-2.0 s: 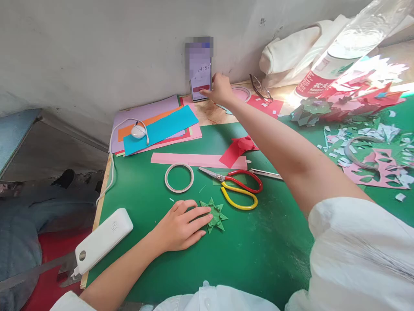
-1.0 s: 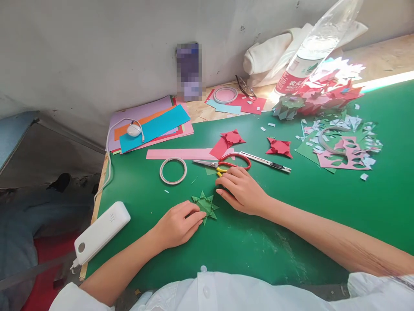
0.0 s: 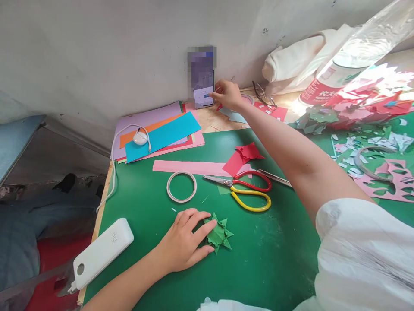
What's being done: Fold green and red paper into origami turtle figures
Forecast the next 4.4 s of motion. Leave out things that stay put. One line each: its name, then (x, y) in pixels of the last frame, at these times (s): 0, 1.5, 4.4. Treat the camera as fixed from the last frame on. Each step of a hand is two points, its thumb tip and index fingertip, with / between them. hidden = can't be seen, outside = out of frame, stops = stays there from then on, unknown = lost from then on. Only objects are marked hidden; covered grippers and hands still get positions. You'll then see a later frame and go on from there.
right hand: (206, 93)/(213, 92) (208, 77)/(213, 67) unknown

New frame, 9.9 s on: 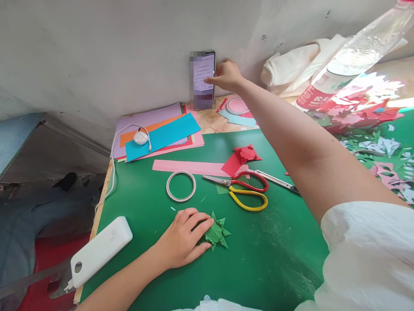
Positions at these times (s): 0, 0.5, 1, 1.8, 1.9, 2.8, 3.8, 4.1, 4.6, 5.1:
green origami turtle: (216, 232) (216, 232) (216, 232) (216, 232) (216, 232) (214, 222) (219, 228) (219, 227) (221, 230) (223, 220)
left hand: (209, 241)/(213, 222) (209, 241)/(214, 224) (208, 241)/(214, 224) (208, 241)/(214, 223) (208, 242)/(214, 224) (211, 238)/(206, 221) (217, 232)/(214, 230) (217, 229)/(216, 229) (220, 237)/(218, 236) (219, 230)/(213, 228)
right hand: (207, 79)/(213, 72) (206, 68)/(208, 59) (209, 79)/(213, 73) (210, 78)/(213, 73) (213, 71)/(217, 68) (223, 238)/(225, 230) (220, 229)/(224, 231) (222, 228)/(225, 231) (227, 227)/(223, 231) (223, 222)/(228, 222)

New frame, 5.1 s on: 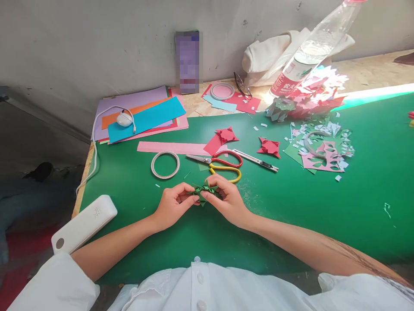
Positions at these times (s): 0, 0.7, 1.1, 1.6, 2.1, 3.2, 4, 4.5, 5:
green origami turtle: (204, 192) (204, 194) (204, 194) (202, 187) (200, 187) (199, 182) (198, 143) stops
red and yellow scissors: (218, 164) (218, 164) (218, 164) (218, 164) (218, 164) (218, 164) (215, 163) (217, 168) (215, 179)
left hand: (199, 197)/(195, 198) (202, 200)/(197, 201) (203, 198)/(197, 198) (202, 194)/(195, 196) (201, 193)/(192, 198) (196, 188)/(187, 188) (171, 176)/(172, 174) (164, 172)/(165, 170) (175, 182)/(174, 168)
right hand: (202, 190)/(207, 191) (202, 192)/(205, 196) (204, 186)/(212, 194) (203, 188)/(205, 178) (202, 186)/(217, 194) (208, 182)/(209, 177) (220, 160)/(219, 156) (231, 168)/(226, 163) (207, 182)/(219, 171)

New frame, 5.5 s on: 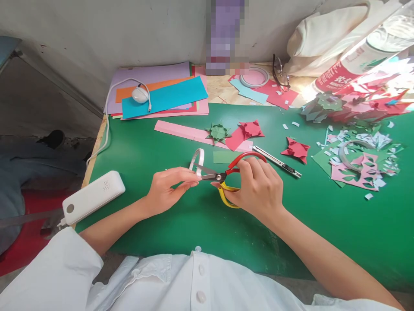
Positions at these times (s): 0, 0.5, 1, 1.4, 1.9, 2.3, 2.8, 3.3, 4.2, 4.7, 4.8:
red and yellow scissors: (228, 177) (226, 180) (226, 179) (233, 163) (230, 163) stops
white tape roll: (197, 164) (195, 164) (192, 162) (175, 148) stops
red origami turtle: (252, 130) (252, 130) (252, 130) (252, 130) (252, 130) (256, 127) (267, 135) (211, 182) (209, 180) stops
small piece of white tape: hidden hidden hidden hidden hidden (197, 170) (199, 177) (198, 183) (203, 191) (210, 186) (210, 185)
left hand: (193, 182)/(201, 182) (190, 180)/(195, 186) (190, 177)/(193, 185) (177, 162)/(185, 164) (179, 162)/(187, 161) (190, 178)/(198, 176) (195, 182)/(198, 177) (200, 189)/(198, 183) (201, 190)/(203, 190) (198, 192)/(213, 190) (197, 192)/(213, 188)
right hand: (220, 176)/(234, 169) (224, 175)/(238, 180) (219, 175)/(241, 185) (230, 162)/(238, 158) (231, 158)/(235, 146) (240, 146)/(247, 133) (273, 136)/(275, 135) (212, 180)/(221, 172) (210, 188)/(210, 183) (214, 188)/(215, 191) (216, 185)/(216, 190)

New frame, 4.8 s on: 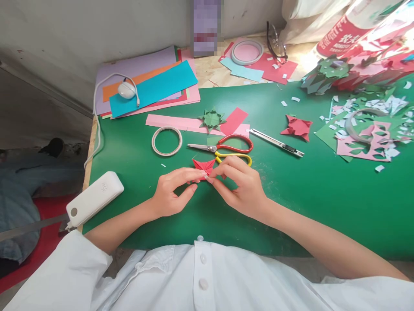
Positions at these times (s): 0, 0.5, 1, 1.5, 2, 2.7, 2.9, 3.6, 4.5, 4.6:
red origami turtle: (204, 168) (203, 171) (202, 178) (204, 175) (206, 173) (204, 175) (204, 176) (203, 177) (201, 186) (202, 189)
small piece of white tape: (205, 175) (205, 173) (204, 173) (206, 175) (201, 179) (200, 179) (199, 181) hidden (197, 186) (197, 189)
left hand: (194, 184)/(208, 178) (194, 176)/(194, 173) (201, 182)/(198, 180) (201, 184)/(203, 175) (202, 185)/(203, 175) (199, 181)/(193, 174) (197, 182)/(192, 170) (198, 179)/(189, 170) (191, 176)/(192, 173) (183, 169)/(186, 168)
right hand: (211, 175)/(212, 179) (206, 171)/(209, 176) (205, 173)/(208, 178) (206, 173)/(209, 179) (203, 176)/(203, 181) (204, 177)/(204, 182) (202, 179)/(203, 184) (203, 177)/(207, 165) (206, 176)/(207, 180) (205, 177)/(206, 182)

